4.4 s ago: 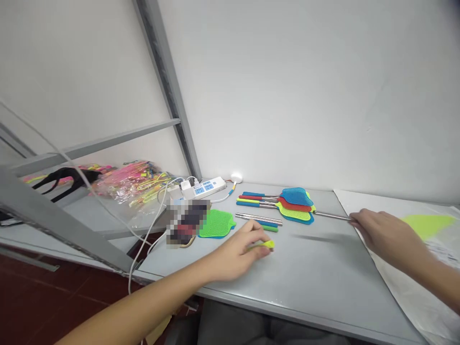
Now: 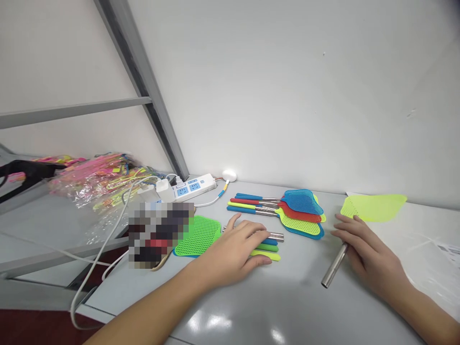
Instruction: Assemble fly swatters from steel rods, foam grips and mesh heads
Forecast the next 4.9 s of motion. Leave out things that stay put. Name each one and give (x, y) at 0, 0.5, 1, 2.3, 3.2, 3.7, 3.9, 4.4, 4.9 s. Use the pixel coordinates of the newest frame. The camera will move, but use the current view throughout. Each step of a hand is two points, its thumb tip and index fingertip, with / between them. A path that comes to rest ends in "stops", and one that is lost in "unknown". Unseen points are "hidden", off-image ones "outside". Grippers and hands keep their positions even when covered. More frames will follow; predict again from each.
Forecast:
yellow-green mesh head: (372, 207) (344, 200) (295, 313) hidden outside outside (187, 285) (193, 239) (196, 239)
steel rod: (339, 257) (407, 257) hidden hidden hidden outside (236, 320) (225, 245) (220, 254)
left hand: (270, 261)/(274, 240) (265, 251)/(268, 241) (256, 265)/(271, 236) unknown
right hand: (347, 242)/(331, 233) (375, 234)/(365, 228) unknown

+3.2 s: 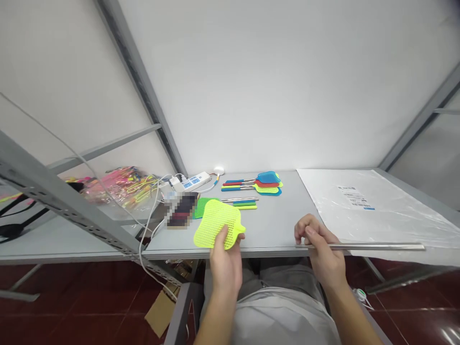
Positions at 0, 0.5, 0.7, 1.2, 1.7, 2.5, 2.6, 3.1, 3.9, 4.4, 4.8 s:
yellow-green mesh head: (218, 225) (223, 227) (207, 217) (203, 207) stops
steel rod: (363, 246) (256, 253) (238, 227) (227, 210) (224, 217) (224, 216) (224, 216) (224, 216) (229, 227) (246, 230) (258, 229)
left hand: (223, 225)/(222, 220) (233, 229)/(236, 224) (199, 225)/(196, 223) (185, 226)/(185, 223) (189, 225)/(190, 222) (188, 225)/(188, 222) (188, 225)/(188, 222) (187, 225)/(187, 222) (196, 221)/(203, 226) (210, 224)/(217, 229) (217, 224)/(223, 227)
right hand: (306, 227)/(308, 242) (245, 238)/(250, 245) (228, 217)/(232, 225) (223, 203)/(224, 208) (227, 202)/(225, 207) (222, 208)/(223, 209) (220, 209)/(223, 209) (222, 208)/(223, 209) (243, 218)/(242, 224) (267, 225)/(265, 228) (285, 226)/(284, 224)

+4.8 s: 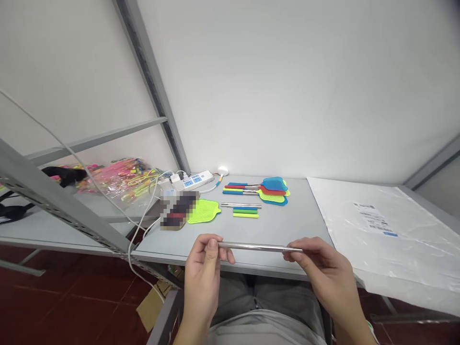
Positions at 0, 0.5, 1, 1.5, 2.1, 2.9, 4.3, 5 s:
steel rod: (259, 247) (300, 247) (235, 194) (233, 201) (234, 200) (239, 199) stops
blue foam grip: (238, 184) (238, 184) (238, 184) (238, 184) (238, 184) (238, 184) (289, 215) (272, 243)
blue mesh head: (274, 183) (274, 183) (274, 183) (274, 183) (274, 183) (274, 183) (371, 243) (338, 237)
steel rod: (254, 185) (254, 185) (254, 185) (254, 185) (254, 185) (251, 186) (313, 223) (285, 242)
left hand: (213, 239)/(219, 242) (275, 266)/(276, 270) (237, 221)/(240, 227) (238, 227)/(240, 228) (238, 229)/(241, 228) (238, 228)/(240, 229) (266, 211)/(264, 200) (270, 250)/(263, 250)
right hand: (293, 253)/(291, 249) (297, 242)/(288, 238) (237, 195)/(236, 197) (236, 198)/(238, 203) (237, 197)/(240, 203) (247, 183)/(247, 187) (304, 227)/(306, 224) (289, 245)/(280, 252)

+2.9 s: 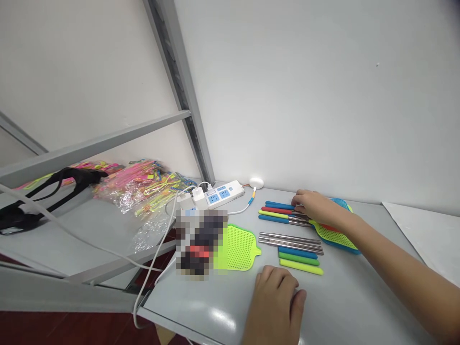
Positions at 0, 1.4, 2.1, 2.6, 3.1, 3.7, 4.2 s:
blue foam grip: (280, 205) (404, 297) outside outside (298, 310) (306, 292) (301, 267)
blue mesh head: (340, 204) outside outside outside outside outside outside
steel rod: (300, 208) outside outside outside outside (380, 307) (370, 313)
left hand: (297, 293)/(302, 297) (363, 286)/(348, 254) outside outside (311, 296)/(315, 319) (309, 302)/(312, 302) (301, 270)/(303, 273)
right hand: (297, 205)/(295, 209) outside/(459, 333) outside outside outside (414, 326)/(393, 309) (410, 331)/(386, 307)

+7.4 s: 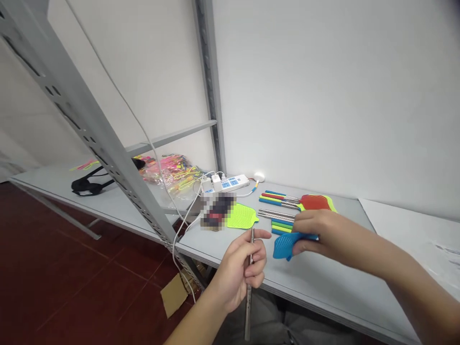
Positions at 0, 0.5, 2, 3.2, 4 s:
blue mesh head: (323, 238) (243, 217) stops
steel rod: (249, 283) (243, 270) (276, 219) (277, 214) (280, 217)
left hand: (261, 242)/(266, 237) (241, 223)/(240, 232) (252, 208)/(260, 209) (290, 239)/(293, 241) (288, 233)/(290, 238)

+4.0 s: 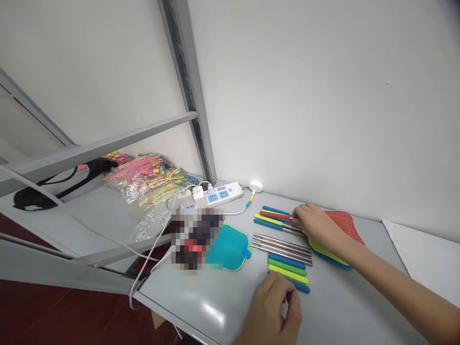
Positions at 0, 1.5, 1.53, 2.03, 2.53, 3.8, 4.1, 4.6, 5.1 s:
red foam grip: (275, 216) (266, 313) (268, 326) (297, 309) (291, 290) (302, 329) stops
red mesh head: (344, 225) hidden hidden outside (448, 324) hidden outside outside outside
steel rod: (296, 221) outside outside outside (360, 343) hidden hidden hidden hidden
left hand: (293, 295)/(297, 308) outside outside (296, 326)/(298, 324) (280, 287)/(283, 289) outside/(334, 329) outside outside outside
right hand: (294, 217)/(297, 224) outside outside outside outside/(375, 327) unknown

